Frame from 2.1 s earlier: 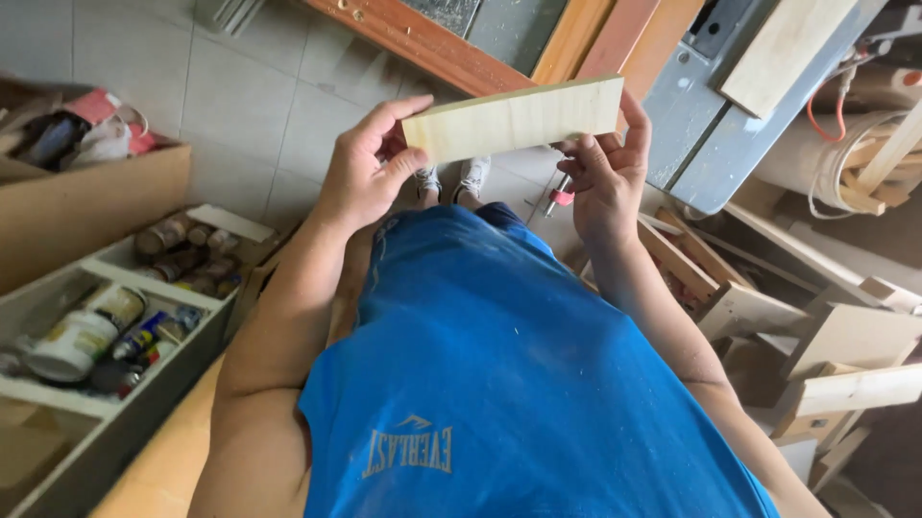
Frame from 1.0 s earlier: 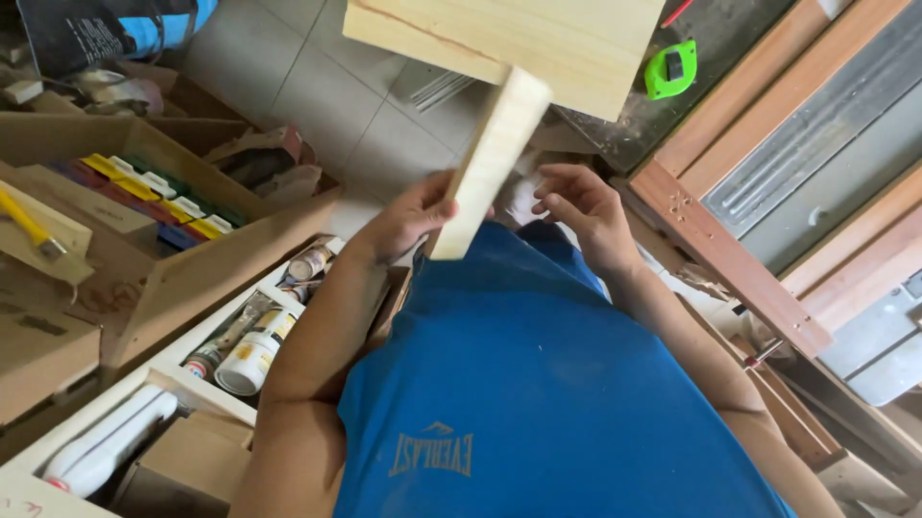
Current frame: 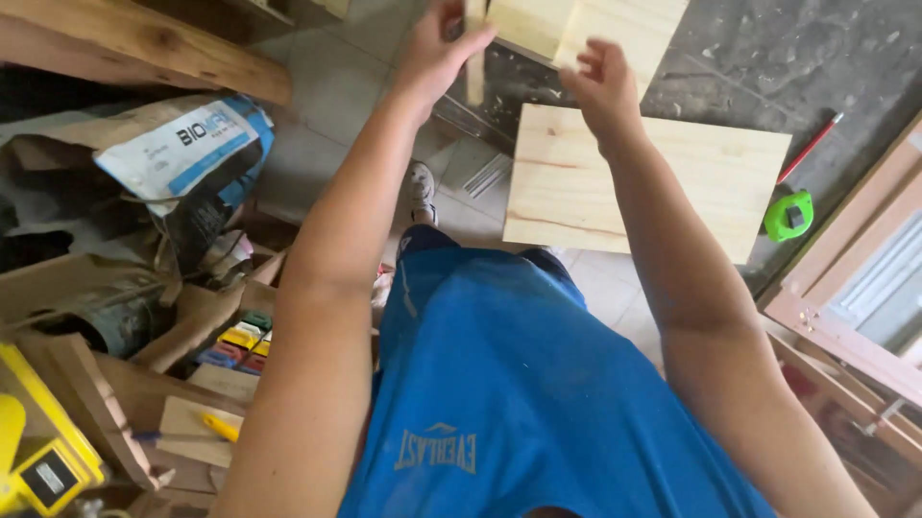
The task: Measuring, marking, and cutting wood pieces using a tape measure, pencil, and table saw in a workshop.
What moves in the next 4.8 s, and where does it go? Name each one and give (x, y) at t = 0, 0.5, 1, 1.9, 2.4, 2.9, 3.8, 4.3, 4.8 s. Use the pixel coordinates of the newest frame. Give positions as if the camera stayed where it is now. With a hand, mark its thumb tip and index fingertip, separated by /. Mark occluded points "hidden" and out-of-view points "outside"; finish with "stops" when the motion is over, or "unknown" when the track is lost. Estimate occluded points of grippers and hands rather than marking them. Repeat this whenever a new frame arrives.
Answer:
short pale wood block: (474, 29) (507, 9) outside outside outside outside outside stops
medium-width pine board: (530, 22) outside outside outside outside outside outside stops
left hand: (488, 32)/(479, 15) (511, 26)/(500, 10) outside outside outside (491, 35)/outside (494, 19)/outside stops
right hand: (565, 70)/(588, 44) outside/(563, 4) outside outside outside outside outside stops

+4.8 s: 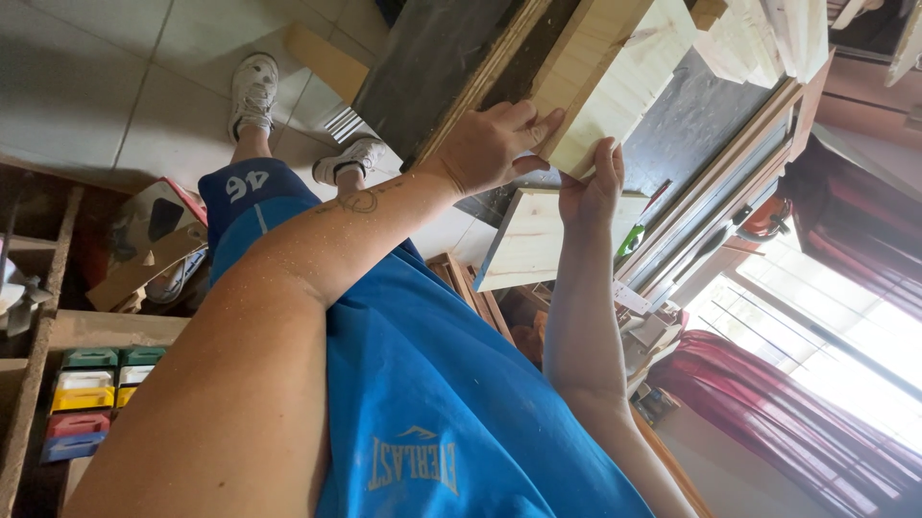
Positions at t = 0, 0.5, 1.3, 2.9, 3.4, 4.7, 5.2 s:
short pale wood block: (583, 69) (585, 70) (582, 75) (566, 249) stops
green tape measure: (631, 240) (631, 240) (631, 240) hidden (505, 330) (489, 339) (489, 334)
medium-width pine board: (622, 86) (620, 87) (623, 116) (723, 281) stops
left hand: (548, 162)/(562, 112) (551, 167)/(557, 105) (521, 123)/(532, 100) (538, 299)/(536, 291) (541, 348)/(542, 345) (546, 245)/(548, 260) (549, 247)/(551, 258)
right hand: (611, 136)/(601, 121) (609, 136)/(597, 123) (616, 156)/(609, 145) (644, 276)/(625, 251) (544, 351)/(534, 333) (525, 316)/(512, 328) (523, 313)/(514, 329)

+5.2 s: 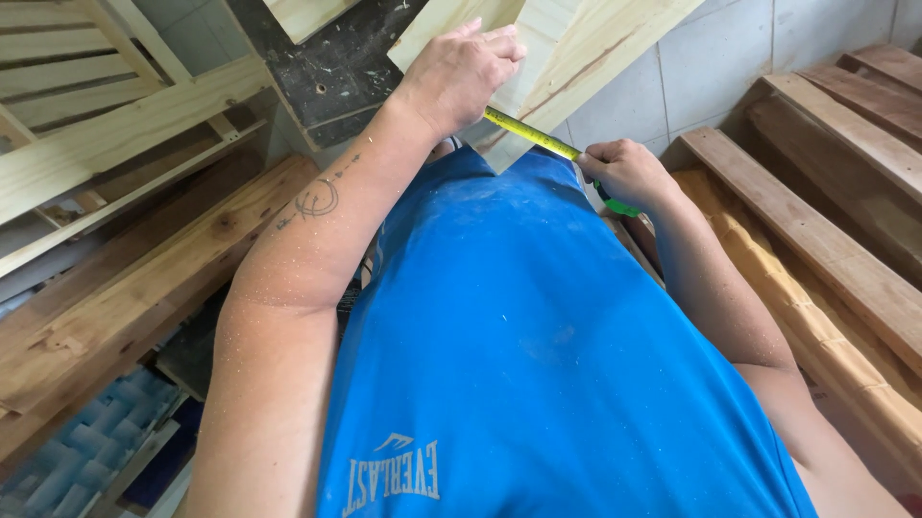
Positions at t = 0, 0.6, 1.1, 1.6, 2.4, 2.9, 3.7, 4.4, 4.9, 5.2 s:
green tape measure: (618, 199) (708, 85) (734, 59) (730, 61) (632, 198) (625, 205) (637, 187) (672, 163) (674, 131) (678, 128)
left hand: (477, 68)/(511, 69) (532, 113)/(555, 57) (526, 116)/(556, 57) (525, 114)/(557, 56) (488, 74)/(529, 65) (479, 76)/(526, 66) (482, 71)/(522, 73) (483, 39)/(493, 35) (499, 110)/(525, 90) (505, 118)/(526, 91)
right hand: (577, 156)/(584, 184) (687, 36)/(687, 68) (697, 11)/(700, 47) (692, 7)/(691, 47) (583, 159)/(594, 187) (579, 161)/(588, 190) (587, 149)/(599, 176) (625, 127)/(636, 155) (632, 88)/(643, 120) (634, 87)/(641, 116)

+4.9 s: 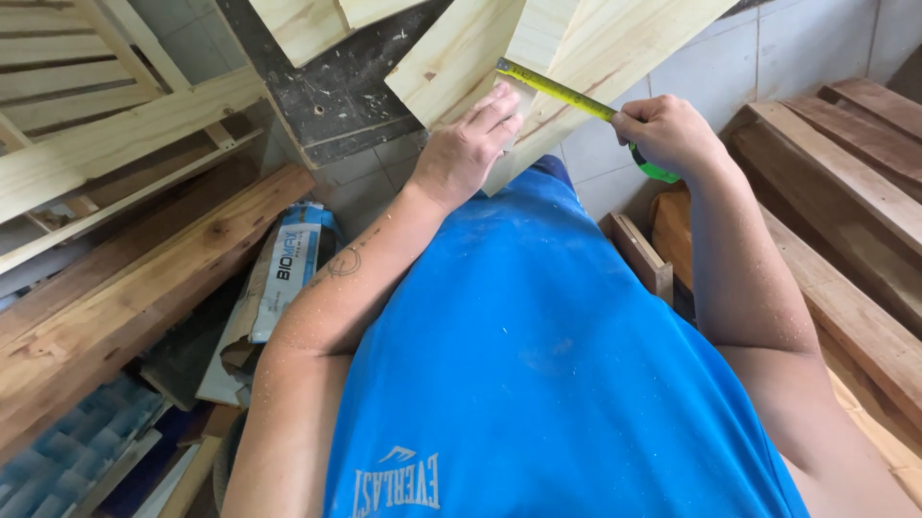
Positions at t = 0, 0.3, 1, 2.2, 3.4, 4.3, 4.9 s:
short pale wood block: (530, 65) (530, 65) (530, 65) (530, 65) (622, 162) outside outside
green tape measure: (657, 163) (661, 159) (684, 122) (697, 42) outside stops
left hand: (491, 136)/(516, 119) (497, 144)/(517, 120) (490, 131)/(517, 122) (522, 131)/(488, 80) (538, 209)/(591, 220) outside outside
right hand: (618, 120)/(628, 151) (620, 119)/(627, 146) (644, 82)/(650, 111) outside/(673, 13) (657, 177)/(634, 136) outside outside

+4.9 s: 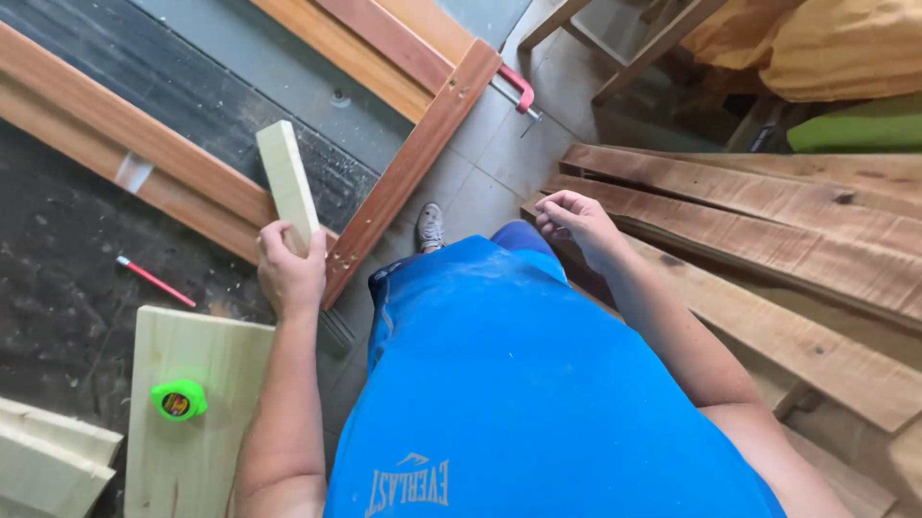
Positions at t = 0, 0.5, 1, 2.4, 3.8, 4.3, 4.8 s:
short pale wood block: (290, 187) (283, 200) (285, 212) (285, 212) hidden hidden hidden
left hand: (320, 237)/(286, 230) (373, 214)/(352, 218) (594, 59)/(587, 46) outside outside outside outside
right hand: (542, 204)/(536, 206) (569, 87)/(566, 95) outside unknown

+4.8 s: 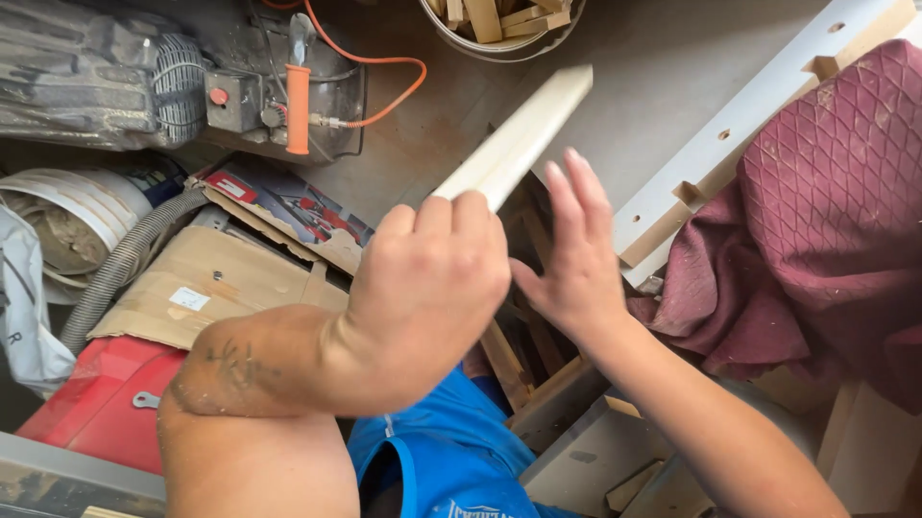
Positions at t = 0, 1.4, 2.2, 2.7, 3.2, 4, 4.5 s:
long pale wood plank: (507, 151) (602, 285) (599, 320) (633, 369) outside outside outside
long tan wood plank: hidden hidden hidden (458, 46) (384, 210) outside outside
right hand: (510, 254)/(550, 178) (625, 289)/(573, 268) (600, 366)/(575, 314) (603, 372)/(602, 338) outside/(642, 468) outside outside

